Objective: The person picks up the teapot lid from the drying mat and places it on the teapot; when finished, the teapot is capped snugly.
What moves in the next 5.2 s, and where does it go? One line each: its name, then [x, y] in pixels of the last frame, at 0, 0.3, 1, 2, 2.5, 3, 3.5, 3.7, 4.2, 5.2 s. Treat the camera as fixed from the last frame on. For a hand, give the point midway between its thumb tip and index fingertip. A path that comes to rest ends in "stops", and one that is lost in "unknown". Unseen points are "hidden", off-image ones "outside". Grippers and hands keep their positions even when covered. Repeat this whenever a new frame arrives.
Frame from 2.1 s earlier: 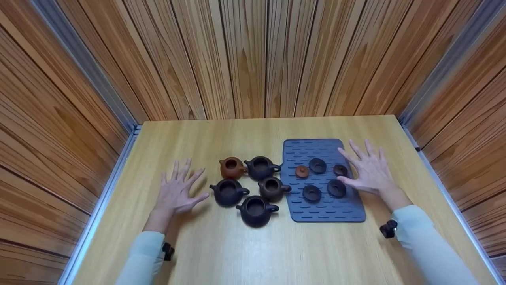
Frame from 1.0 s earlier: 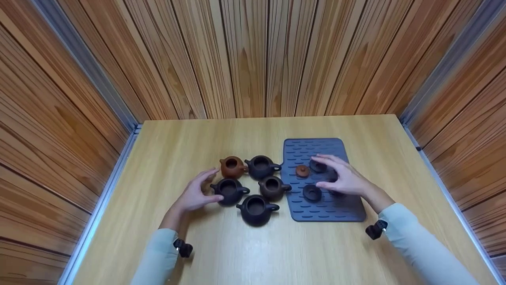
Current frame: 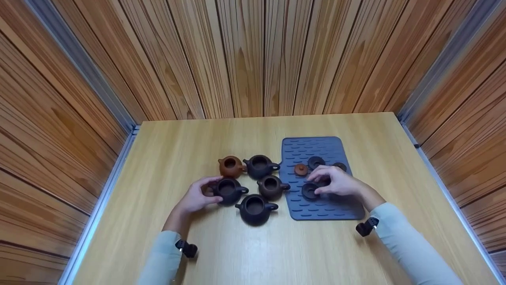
dark round teapot lid: [310, 191] [310, 191] [310, 191] [311, 190] [309, 187] [305, 182] [293, 176] [286, 176] [268, 178] [237, 179]
right hand: [314, 188] [314, 188] [313, 190] [314, 189] [313, 185] [309, 180] [298, 175] [293, 175] [273, 175] [243, 175]

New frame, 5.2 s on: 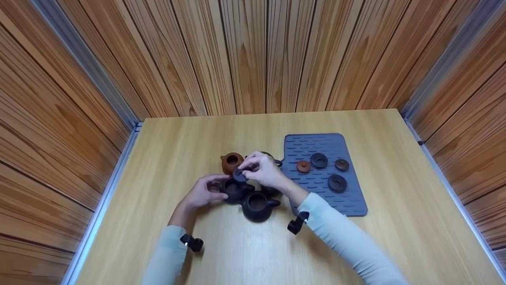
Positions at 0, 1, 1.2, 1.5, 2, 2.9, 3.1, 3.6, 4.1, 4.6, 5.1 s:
dark round teapot lid: [240, 176] [231, 186] stops
left hand: [231, 186] [231, 187] [231, 187] [232, 187] [231, 183] [229, 160] [232, 160] [235, 162] stops
right hand: [245, 172] [236, 183] [236, 183] [236, 185] [237, 184] [240, 188] [241, 190] [244, 190] [255, 180] [276, 170] [291, 167]

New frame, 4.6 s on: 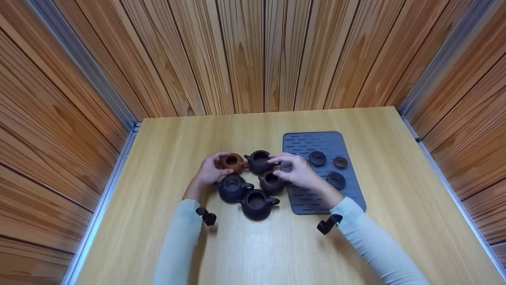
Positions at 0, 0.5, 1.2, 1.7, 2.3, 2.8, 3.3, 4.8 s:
small reddish-brown teapot lid: [302, 164] [302, 164] [302, 164] [298, 167] [294, 170] [293, 169] [289, 162] [253, 150]
right hand: [274, 168] [290, 165] [299, 164] [300, 166] [298, 170] [298, 168] [293, 160] [257, 150]

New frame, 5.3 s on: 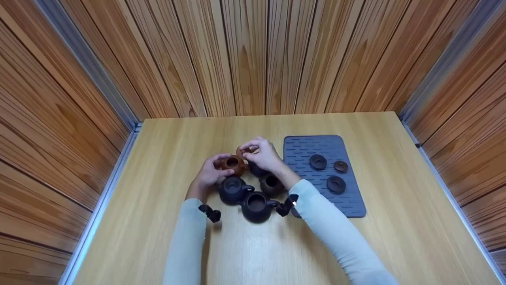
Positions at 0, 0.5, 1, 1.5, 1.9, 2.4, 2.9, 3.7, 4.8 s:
small reddish-brown teapot lid: [240, 153] [234, 151] [233, 158] [232, 162] stops
right hand: [245, 153] [239, 152] [239, 158] [237, 160] [237, 161] [236, 161] [238, 160] [249, 158] [285, 151]

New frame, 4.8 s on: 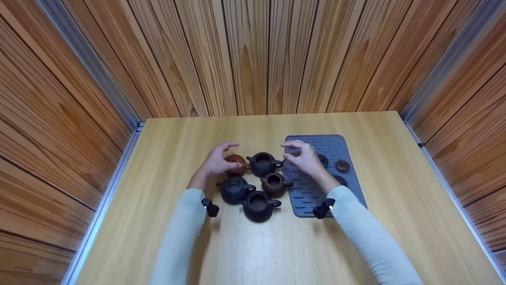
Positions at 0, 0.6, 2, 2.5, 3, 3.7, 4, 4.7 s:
dark round teapot lid: [322, 161] hidden [319, 161] [316, 163] [315, 164] [315, 161] [313, 160] [300, 156]
left hand: [243, 155] [263, 154] [263, 161] stops
right hand: [287, 151] [307, 149] [321, 158] [320, 162] [319, 163] [320, 160] [318, 159] [305, 155]

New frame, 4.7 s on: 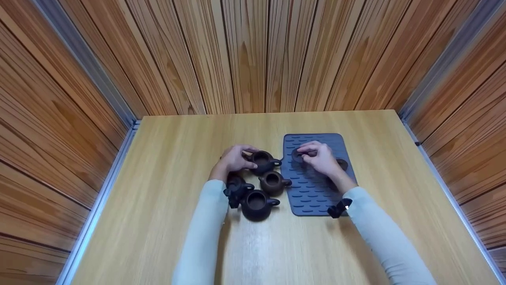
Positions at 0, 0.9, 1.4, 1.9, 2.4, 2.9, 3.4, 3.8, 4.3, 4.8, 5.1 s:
dark round teapot lid: [299, 155] [276, 152] [265, 154] [262, 156] stops
left hand: [261, 159] [262, 159] [262, 159] [261, 159] [261, 159] [261, 159] [261, 159] [260, 159] [258, 157] [257, 161] [264, 169]
right hand: [304, 153] [281, 152] [271, 152] [267, 154] [266, 156] stops

